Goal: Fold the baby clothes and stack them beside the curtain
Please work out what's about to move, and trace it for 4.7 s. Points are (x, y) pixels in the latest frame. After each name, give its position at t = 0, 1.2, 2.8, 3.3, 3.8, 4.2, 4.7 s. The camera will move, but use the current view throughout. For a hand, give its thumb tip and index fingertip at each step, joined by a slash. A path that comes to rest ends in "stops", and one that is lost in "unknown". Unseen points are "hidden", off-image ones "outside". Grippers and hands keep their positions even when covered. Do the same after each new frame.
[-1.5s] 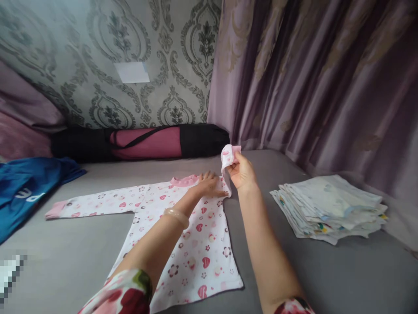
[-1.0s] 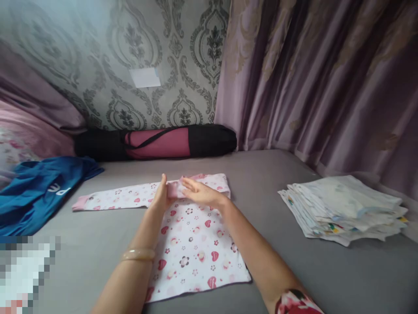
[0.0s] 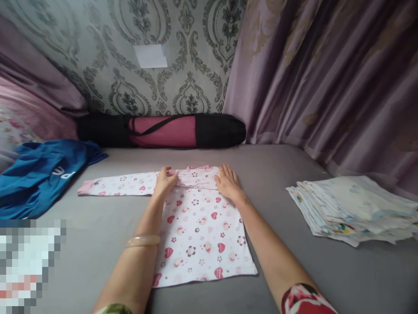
white baby shirt with pink hearts and trim: (199, 220) (193, 218) (191, 216) (195, 214) (190, 218) (188, 218) (192, 220)
left hand: (177, 175)/(172, 168) (153, 166)/(157, 164) (103, 143)/(112, 145) (98, 181)/(89, 182) (101, 166)/(96, 166) (101, 140)/(95, 139) (160, 141)/(157, 147)
right hand: (216, 176)/(220, 168) (181, 188)/(183, 177) (161, 190)/(162, 180) (157, 184)/(160, 177) (152, 187)/(159, 175) (146, 191)/(158, 175) (181, 170)/(176, 169)

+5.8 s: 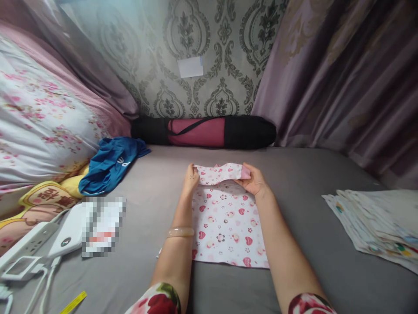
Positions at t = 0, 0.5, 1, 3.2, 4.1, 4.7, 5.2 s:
right hand: (243, 165)/(240, 164) (248, 172)/(249, 168) (254, 177)/(255, 169) (204, 188)/(202, 179) (220, 179)/(224, 170) (234, 175)/(241, 169) (245, 173)/(252, 169)

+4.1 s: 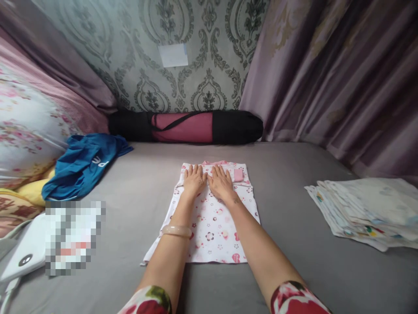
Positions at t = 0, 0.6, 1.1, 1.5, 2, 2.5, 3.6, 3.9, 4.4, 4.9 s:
left hand: (205, 174)/(201, 167) (198, 171)/(190, 166) (194, 169)/(187, 165) (202, 172)/(197, 166) (197, 183)/(194, 172) (174, 215)/(173, 196) (161, 267)/(170, 247) (151, 263)/(165, 257) (154, 255)/(165, 251) (159, 203)/(158, 199)
right hand: (209, 175)/(213, 167) (223, 171)/(230, 164) (233, 169)/(240, 164) (219, 172)/(221, 164) (223, 184)/(224, 173) (238, 246)/(231, 222) (271, 274)/(256, 255) (274, 270)/(257, 259) (274, 263)/(258, 256) (267, 213)/(264, 210)

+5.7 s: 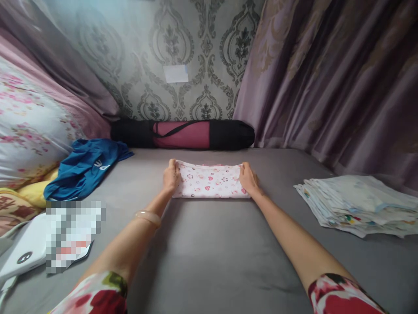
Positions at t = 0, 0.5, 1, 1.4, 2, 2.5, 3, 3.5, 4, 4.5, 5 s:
left hand: (177, 164)/(178, 162) (180, 161)/(179, 161) (177, 170)/(175, 181) (181, 191)/(176, 193) (178, 193)/(174, 196) (176, 186)/(173, 188) (205, 182)/(202, 174) (200, 181)/(198, 173) (194, 182)/(193, 174) (191, 179)/(191, 173) (186, 176)/(188, 172)
right hand: (242, 166)/(241, 166) (240, 165)/(240, 166) (249, 170)/(243, 179) (242, 188)/(244, 194) (243, 191)/(247, 192) (244, 186)/(247, 191) (223, 177)/(227, 170) (223, 174)/(229, 167) (219, 173)/(223, 166) (210, 175)/(214, 167) (200, 175)/(205, 167)

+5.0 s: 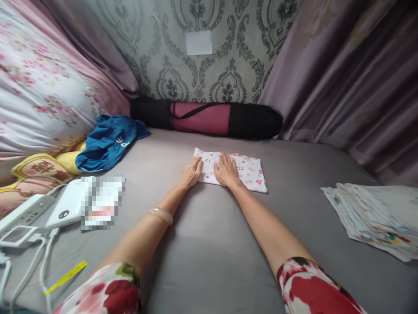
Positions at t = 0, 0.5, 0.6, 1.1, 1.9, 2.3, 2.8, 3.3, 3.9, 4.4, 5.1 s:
left hand: (202, 162)/(203, 158) (195, 158)/(199, 155) (192, 156)/(196, 154) (187, 154)/(192, 152) (201, 160)/(196, 151) (222, 165)/(222, 157) (216, 162)/(215, 155) (210, 161)/(208, 155) (205, 163)/(201, 155) (216, 159)/(215, 155) (210, 156)/(208, 156)
right hand: (216, 163)/(221, 155) (207, 161)/(212, 154) (205, 160)/(210, 153) (195, 158)/(200, 151) (216, 163)/(218, 155) (225, 165)/(226, 156) (232, 165)/(233, 156) (238, 167)/(241, 158) (248, 167)/(252, 160) (239, 163)/(241, 155) (243, 159)/(242, 156)

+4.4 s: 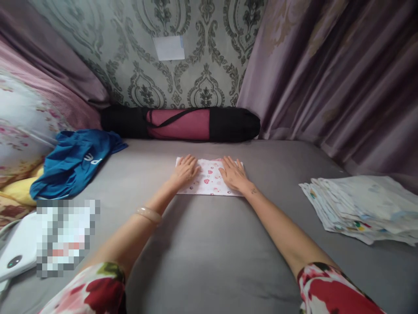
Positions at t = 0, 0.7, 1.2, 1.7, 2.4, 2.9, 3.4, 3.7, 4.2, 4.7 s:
white baby shirt with pink hearts and trim: (210, 177) (210, 178) (210, 177) (211, 168) (214, 206) (215, 211) (211, 206) stops
left hand: (198, 168)/(197, 163) (192, 165)/(191, 163) (193, 168)/(192, 165) (183, 157)/(181, 154) (172, 217)/(185, 214) (168, 227)/(182, 219) (212, 201)/(212, 189) (211, 199)/(209, 187) (199, 202)/(195, 187) (184, 204)/(184, 192)
right hand: (221, 169)/(223, 161) (225, 164)/(224, 161) (232, 167)/(231, 165) (246, 161)/(242, 157) (257, 223)/(242, 219) (264, 238)/(244, 234) (214, 204)/(211, 188) (214, 202)/(212, 188) (226, 202)/(227, 189) (237, 199)/(240, 186)

